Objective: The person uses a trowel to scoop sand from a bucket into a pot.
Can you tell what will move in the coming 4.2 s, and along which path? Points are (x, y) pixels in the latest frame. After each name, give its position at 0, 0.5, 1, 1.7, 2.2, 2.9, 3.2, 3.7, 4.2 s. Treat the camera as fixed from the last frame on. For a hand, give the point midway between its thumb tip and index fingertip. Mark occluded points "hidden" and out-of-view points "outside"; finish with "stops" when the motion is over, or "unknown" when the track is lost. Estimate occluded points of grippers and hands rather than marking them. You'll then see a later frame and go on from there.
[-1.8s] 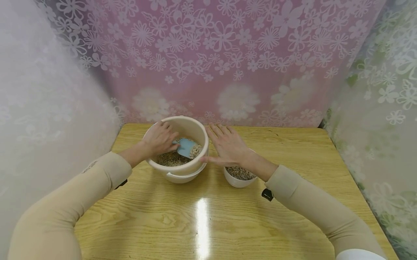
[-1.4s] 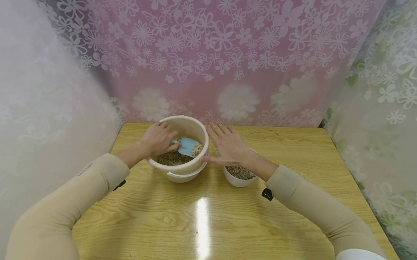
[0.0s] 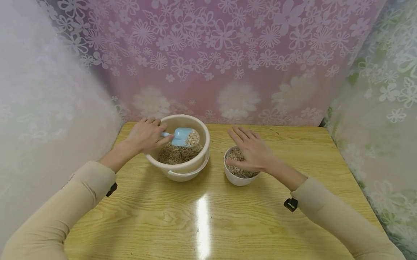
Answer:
light blue plastic trowel: (179, 136) (188, 135) (208, 137) (226, 146) (234, 152) (236, 155) (237, 155) (236, 154) (235, 147)
left hand: (172, 136) (182, 132) (203, 131) (221, 139) (229, 144) (234, 146) (234, 146) (233, 145) (230, 139)
right hand: (231, 146) (246, 154) (253, 160) (257, 160) (257, 161) unknown

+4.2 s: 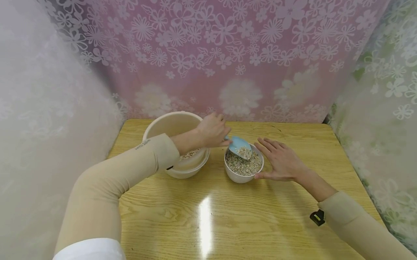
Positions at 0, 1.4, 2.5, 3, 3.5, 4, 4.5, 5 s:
light blue plastic trowel: (235, 144) (230, 139) (194, 129) (174, 130) (170, 132) (169, 135) (169, 138) (174, 142)
left hand: (230, 137) (224, 133) (188, 121) (165, 123) (166, 123) (168, 126) (170, 128) (174, 134)
right hand: (258, 159) (259, 159) (242, 147) (220, 140) (208, 137) unknown

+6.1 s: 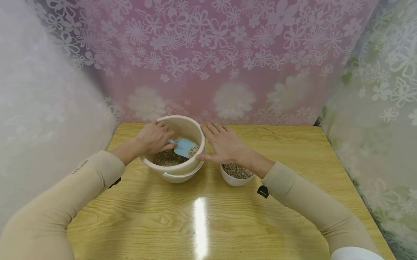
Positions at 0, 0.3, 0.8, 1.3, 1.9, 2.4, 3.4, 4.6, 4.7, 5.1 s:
light blue plastic trowel: (182, 147) (182, 146) (179, 142) (178, 138) (192, 135) (213, 142) (232, 149) (234, 151) (234, 151) (230, 150)
left hand: (177, 141) (179, 140) (174, 137) (172, 134) (186, 131) (208, 134) (229, 141) (228, 146) (227, 145) (223, 143)
right hand: (203, 140) (203, 140) (203, 141) (218, 144) (243, 155) (254, 158) (255, 161) (255, 163) stops

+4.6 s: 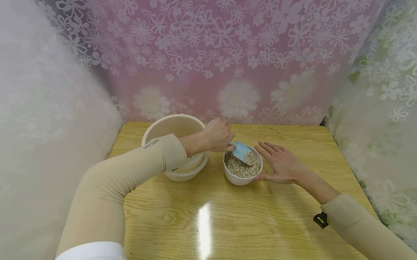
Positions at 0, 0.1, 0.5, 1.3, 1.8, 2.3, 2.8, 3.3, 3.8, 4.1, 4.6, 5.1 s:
light blue plastic trowel: (238, 149) (238, 149) (234, 148) (227, 140) (224, 139) (221, 141) (211, 133) (190, 131) (168, 131) (165, 138) (163, 143) (165, 146)
left hand: (232, 144) (231, 144) (227, 142) (221, 134) (220, 131) (217, 131) (207, 125) (183, 123) (159, 126) (160, 130) (161, 134) (167, 137)

